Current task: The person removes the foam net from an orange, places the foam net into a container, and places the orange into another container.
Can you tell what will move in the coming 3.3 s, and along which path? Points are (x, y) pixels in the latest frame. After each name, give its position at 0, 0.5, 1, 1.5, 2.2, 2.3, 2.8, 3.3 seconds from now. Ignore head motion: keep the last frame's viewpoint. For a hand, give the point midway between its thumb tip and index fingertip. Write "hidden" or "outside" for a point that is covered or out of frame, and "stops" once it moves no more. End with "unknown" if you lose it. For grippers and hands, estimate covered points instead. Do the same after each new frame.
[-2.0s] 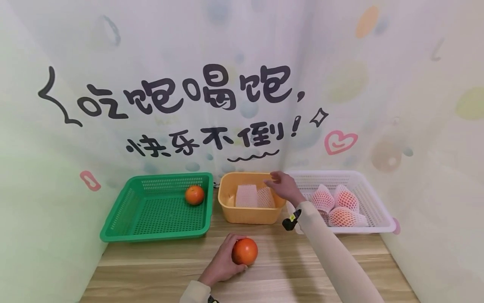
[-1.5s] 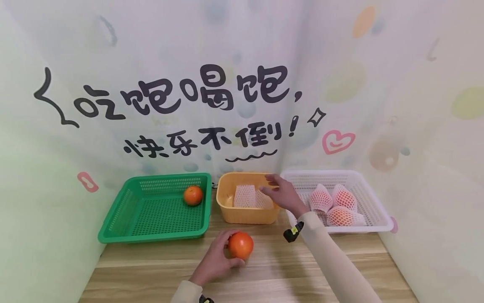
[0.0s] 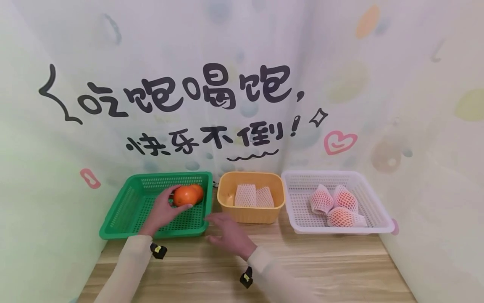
orange: (185, 197) (174, 189) (172, 193) stops
left hand: (187, 195) (175, 187) (173, 192) (174, 194) (175, 185) (177, 184) (188, 185) (198, 200)
right hand: (205, 228) (196, 231) (195, 231) (196, 231) (195, 231) (195, 231) (195, 238) (210, 226)

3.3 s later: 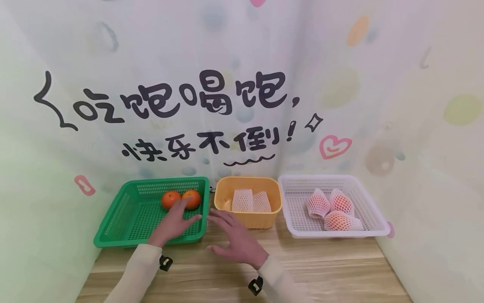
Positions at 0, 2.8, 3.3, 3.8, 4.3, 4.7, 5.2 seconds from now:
reddish orange: (318, 206) hidden hidden (315, 202) (312, 199) (308, 198) (298, 201)
white foam net: (318, 204) hidden hidden (314, 200) (311, 197) (307, 196) (297, 198)
left hand: (195, 205) (204, 225) stops

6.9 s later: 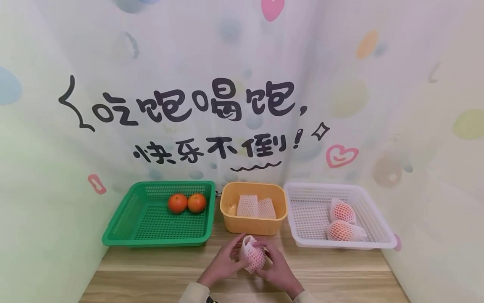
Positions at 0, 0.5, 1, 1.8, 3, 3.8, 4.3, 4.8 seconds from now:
left hand: (247, 244) (251, 251) (252, 251) (248, 251) (251, 253) stops

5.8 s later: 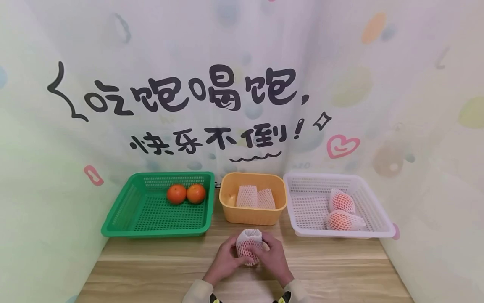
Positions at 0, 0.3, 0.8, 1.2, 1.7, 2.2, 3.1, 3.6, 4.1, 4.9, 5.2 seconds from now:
reddish orange: (249, 251) (250, 254) (248, 251) (246, 253) (246, 253) (245, 253) (245, 251) (246, 251) (245, 250) (229, 227) (215, 217)
white foam net: (250, 246) (250, 250) (250, 246) (249, 243) (250, 241) (254, 228) (266, 186) (263, 195) stops
left hand: (250, 245) (251, 247) (248, 243) (250, 247) (248, 248) (248, 251) (248, 252) (248, 251) (248, 251) (230, 224) (217, 214)
right hand: (249, 240) (250, 242) (250, 240) (249, 235) (253, 232) (258, 216) (268, 176) (269, 184) (271, 184) (254, 201) (242, 211)

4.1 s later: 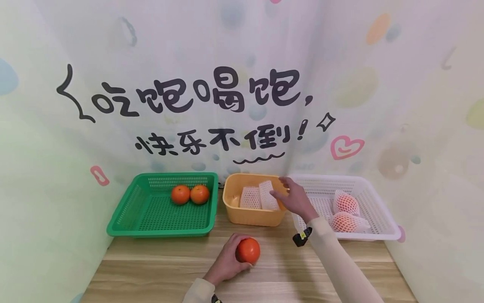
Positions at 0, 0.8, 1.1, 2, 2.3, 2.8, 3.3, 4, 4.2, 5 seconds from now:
reddish orange: (248, 251) (232, 228) (218, 217) (184, 189) (176, 184) (162, 183) (160, 190) (162, 194) stops
left hand: (251, 251) (234, 225) (220, 214) (186, 186) (177, 181) (165, 181) (160, 188) (162, 193) (161, 192) (166, 182)
right hand: (274, 185) (257, 202) (245, 211) (206, 232) (203, 232) stops

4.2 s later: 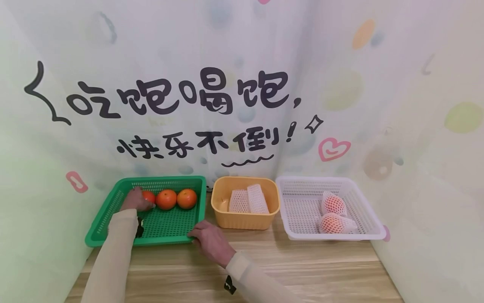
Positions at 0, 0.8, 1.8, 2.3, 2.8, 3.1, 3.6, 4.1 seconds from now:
left hand: (146, 197) (151, 186) (185, 201) (199, 224) (199, 230) stops
right hand: (190, 238) (189, 238) (205, 232) (234, 217) (265, 202) (289, 198) (317, 212) (327, 221)

